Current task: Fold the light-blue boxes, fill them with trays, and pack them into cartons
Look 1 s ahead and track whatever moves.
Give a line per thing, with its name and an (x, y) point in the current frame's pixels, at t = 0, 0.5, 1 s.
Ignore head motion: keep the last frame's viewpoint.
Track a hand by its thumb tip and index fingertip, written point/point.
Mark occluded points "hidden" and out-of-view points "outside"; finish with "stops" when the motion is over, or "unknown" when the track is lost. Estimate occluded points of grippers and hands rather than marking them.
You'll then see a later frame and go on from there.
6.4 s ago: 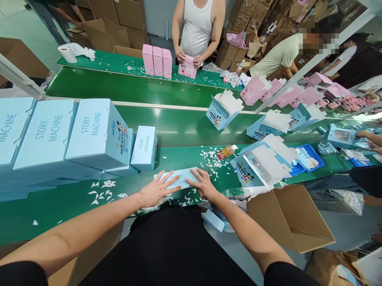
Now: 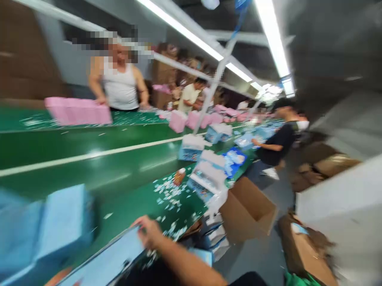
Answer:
light-blue Story Machine box: (107, 261) (111, 277) (107, 282)
right hand: (151, 229)/(151, 218) (137, 276)/(131, 254) outside

